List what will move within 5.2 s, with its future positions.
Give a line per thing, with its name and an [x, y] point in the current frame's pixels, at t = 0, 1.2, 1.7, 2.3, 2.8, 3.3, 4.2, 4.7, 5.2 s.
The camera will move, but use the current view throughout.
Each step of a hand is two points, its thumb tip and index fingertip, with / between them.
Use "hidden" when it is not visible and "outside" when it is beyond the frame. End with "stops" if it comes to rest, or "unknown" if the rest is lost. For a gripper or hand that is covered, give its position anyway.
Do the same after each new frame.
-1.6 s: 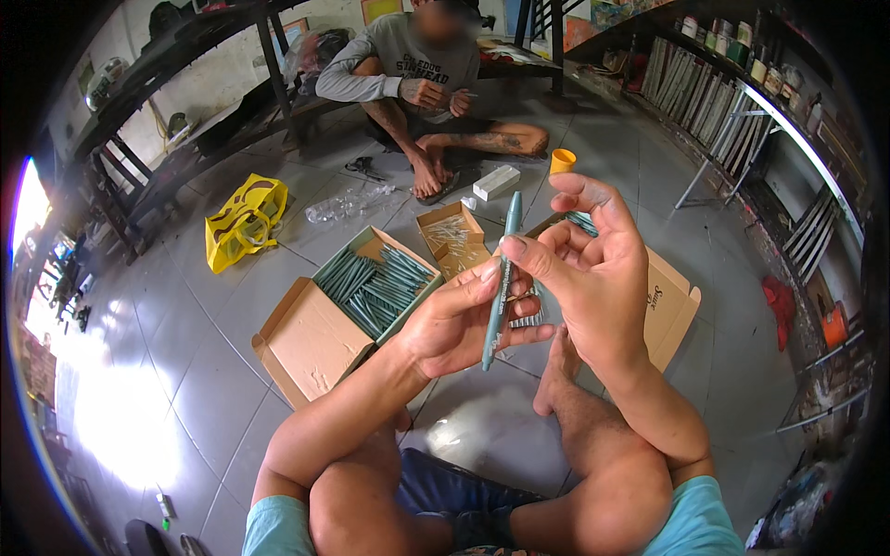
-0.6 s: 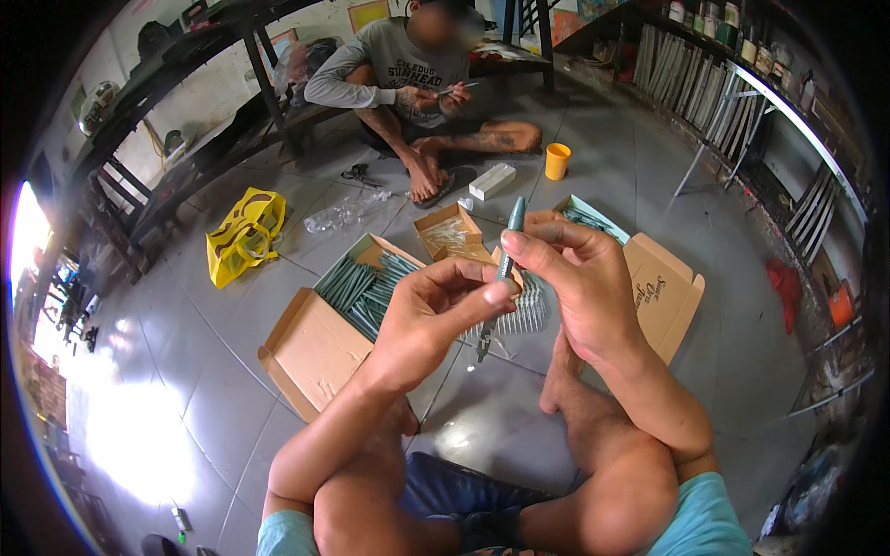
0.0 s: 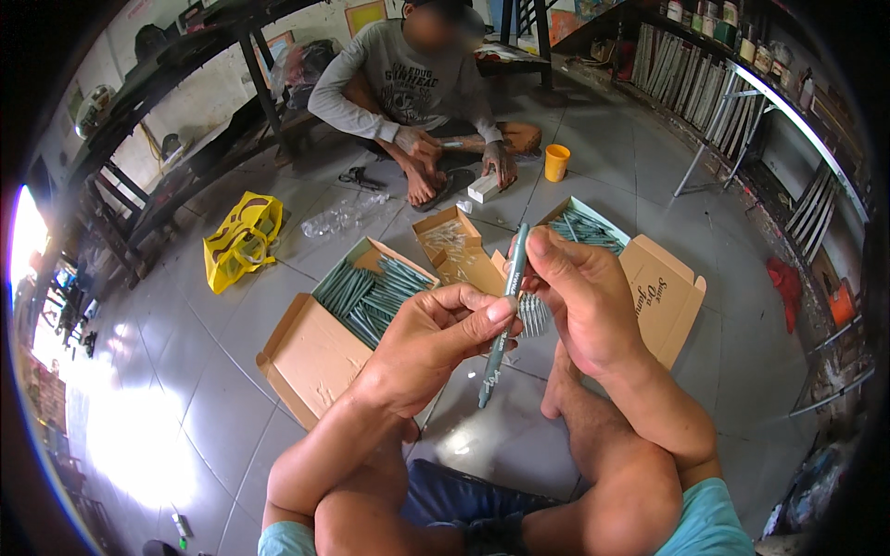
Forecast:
teal pen with white lettering: [506, 314] [502, 314] [509, 316] [508, 323] [414, 267] [418, 267] [419, 268] [423, 271] [448, 288]
left hand: [496, 308]/[498, 317] [510, 331]/[488, 315] [514, 357]/[501, 324] [509, 311]/[505, 324] [390, 258]/[410, 263] [409, 264]/[411, 273] [409, 264]/[415, 274] [422, 272]/[424, 277] [441, 278]/[447, 293]
right hand: [526, 253]/[511, 269] [503, 265]/[510, 285] [508, 256]/[512, 288] [508, 252]/[505, 285] [485, 322]/[478, 319] [471, 322]/[468, 312] [471, 318]/[468, 320] [471, 299]/[470, 311] [468, 343]/[462, 328]

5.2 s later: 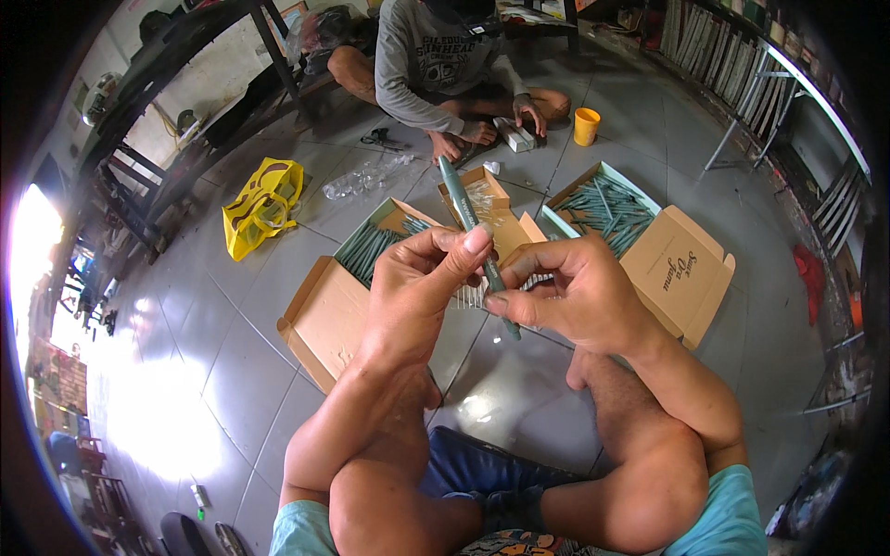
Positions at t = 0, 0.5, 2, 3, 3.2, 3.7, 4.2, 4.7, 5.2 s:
teal pen with white lettering: [480, 246] [482, 248] [480, 244] [495, 243] [492, 234] [482, 248] [478, 244] [481, 264] [483, 269]
left hand: [474, 235]/[479, 252] [477, 231]/[480, 252] [468, 228]/[480, 250] [508, 293]/[501, 256] [504, 276]/[500, 255] [489, 278]/[489, 278] [469, 228]/[485, 236] [472, 238]/[476, 244] [469, 241]/[483, 247]
right hand: [501, 306]/[494, 290] [503, 310]/[500, 300] [494, 326]/[490, 295] [506, 320]/[497, 293] [507, 306]/[499, 282] [505, 327]/[503, 306] [496, 320]/[494, 293] [491, 301]/[475, 297] [505, 308]/[484, 307]

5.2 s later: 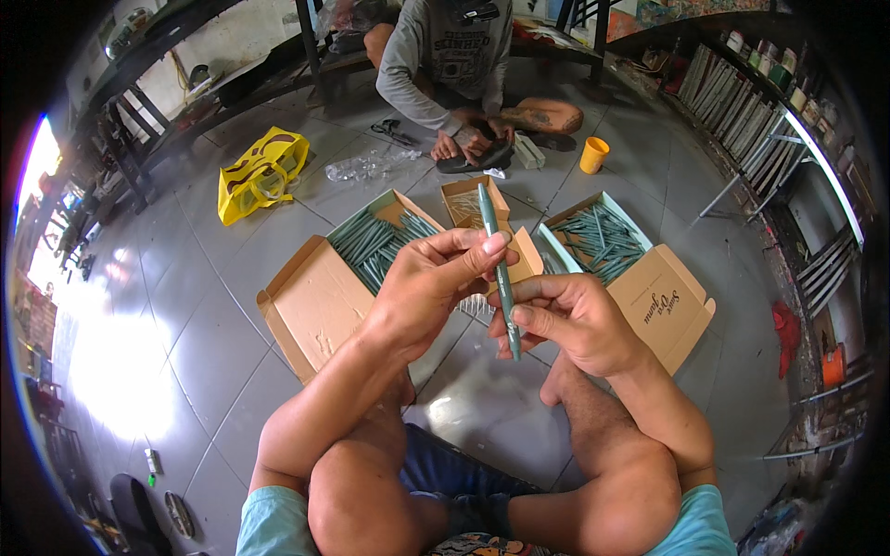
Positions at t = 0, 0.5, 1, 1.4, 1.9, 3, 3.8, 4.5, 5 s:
teal pen with white lettering: [501, 271] [501, 269] [498, 269] [506, 275] [507, 280] [526, 304] [513, 299] [515, 304] [524, 307]
left hand: [495, 241]/[502, 250] [500, 243]/[495, 249] [493, 238]/[495, 247] [501, 246]/[507, 251] [500, 248]/[503, 264] [524, 270]/[531, 274] [515, 251]/[523, 269] [520, 260]/[525, 270] [523, 260]/[529, 271]
right hand: [517, 311]/[495, 307] [503, 304]/[493, 309] [502, 340]/[488, 306] [510, 308]/[493, 309] [518, 307]/[493, 315] [533, 278]/[503, 302] [508, 336]/[495, 305] [511, 323]/[497, 316] [521, 300]/[508, 310]

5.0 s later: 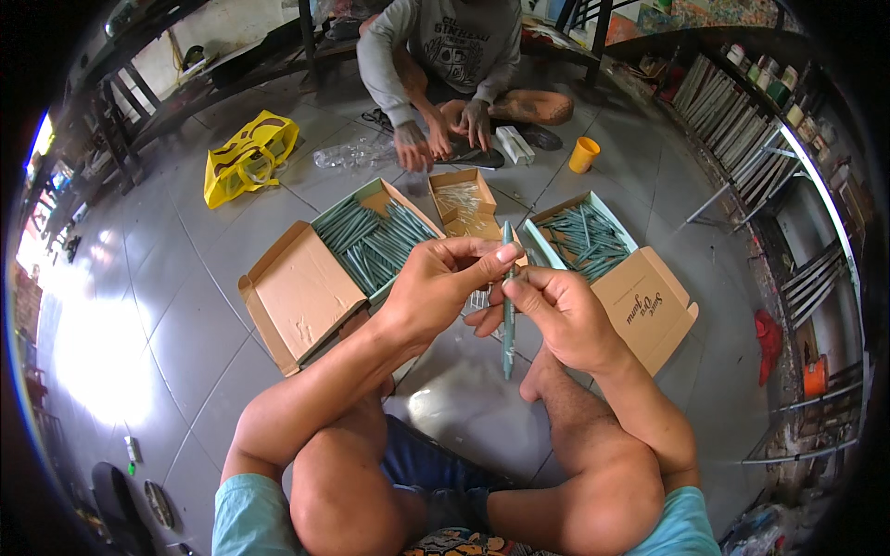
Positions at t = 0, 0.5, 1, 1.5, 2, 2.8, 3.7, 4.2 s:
teal pen with white lettering: [509, 299] [497, 278] [527, 242] [540, 257] [541, 259] [530, 247] [545, 254] [548, 263]
left hand: [510, 251]/[515, 263] [488, 229]/[501, 241] [473, 240]/[476, 237] [523, 301]/[519, 294] [522, 302]/[515, 300] [514, 294]/[512, 297] [517, 305]/[521, 302] [527, 309]/[525, 317]
right hand: [506, 292]/[492, 302] [487, 349]/[478, 289] [576, 242]/[564, 238] [552, 251]/[544, 218] [557, 242]/[527, 257] [523, 266]/[507, 271] [551, 250]/[529, 269] [551, 266]/[531, 273]

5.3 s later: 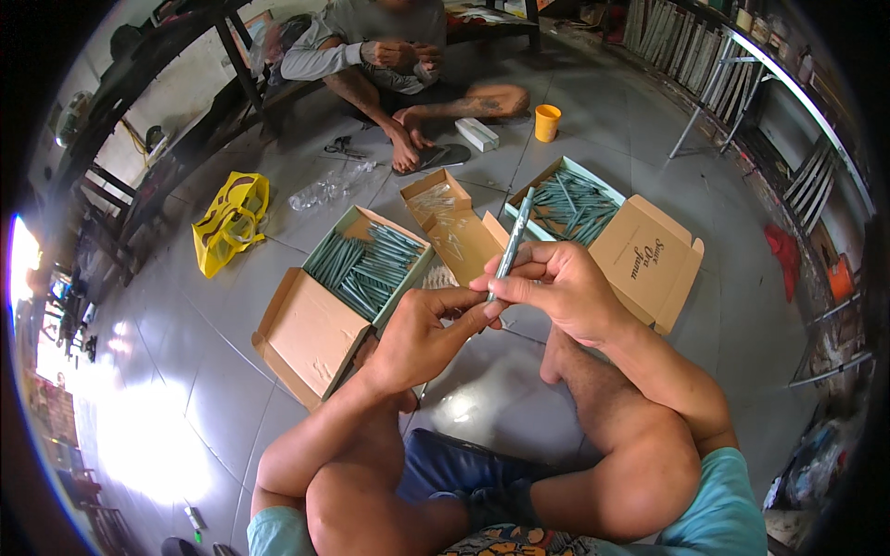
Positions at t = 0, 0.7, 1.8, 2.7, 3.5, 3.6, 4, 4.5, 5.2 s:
teal pen with white lettering: [508, 259] [507, 259] [522, 272] [522, 274] [524, 271] [528, 273] [531, 275] [529, 277] [516, 266]
left hand: [499, 312]/[496, 313] [499, 311]/[505, 302] [503, 331]/[506, 319] [508, 329]/[500, 319] [510, 327]/[502, 321] [513, 330]/[505, 322] [518, 331]/[514, 327] [517, 335]/[512, 324] [513, 315]/[515, 312]
right hand: [501, 275]/[489, 276] [506, 253]/[490, 270] [541, 224]/[519, 220] [537, 219]/[519, 229] [535, 223]/[523, 236] [536, 221]/[525, 238] [537, 223]/[528, 241] [536, 224]/[529, 243] [541, 221]/[516, 240]

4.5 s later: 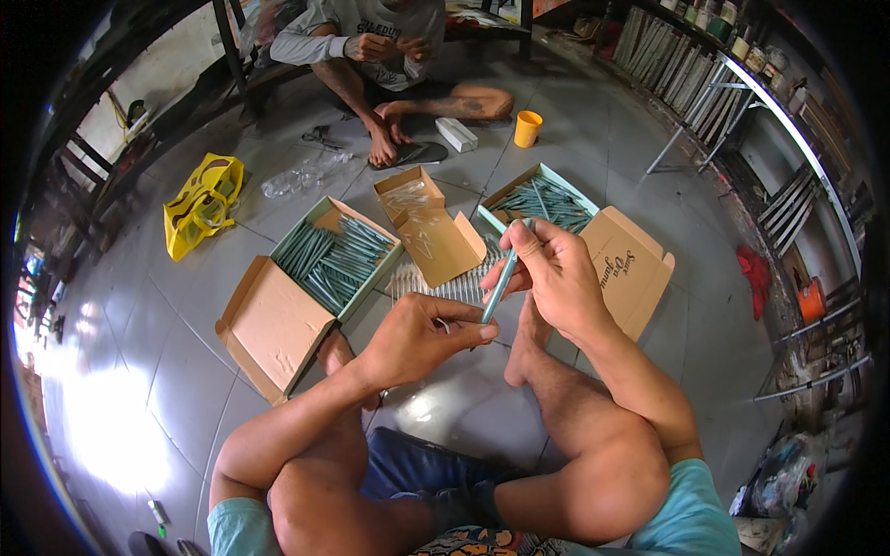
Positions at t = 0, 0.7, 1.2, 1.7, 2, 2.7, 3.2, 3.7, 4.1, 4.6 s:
teal pen with white lettering: [503, 278] [491, 266] [484, 250] [486, 236] [492, 238] [491, 243] [494, 256] [467, 231] [491, 236] [466, 215]
left hand: [487, 336]/[482, 324] [485, 316]/[486, 313] [479, 308]/[484, 299] [485, 305]/[486, 302] [475, 302]/[474, 308] [473, 305]/[475, 304] [481, 316]/[480, 319] [462, 292]/[465, 291] [467, 300]/[481, 295] [454, 279]/[463, 272]
right hand: [515, 225]/[505, 244] [521, 223]/[493, 241] [477, 275]/[470, 276] [478, 262]/[471, 271] [475, 263]/[469, 267] [476, 263]/[467, 277] [509, 216]/[481, 272] [486, 257]/[471, 262] [486, 255]/[476, 260] [477, 271]/[470, 262]

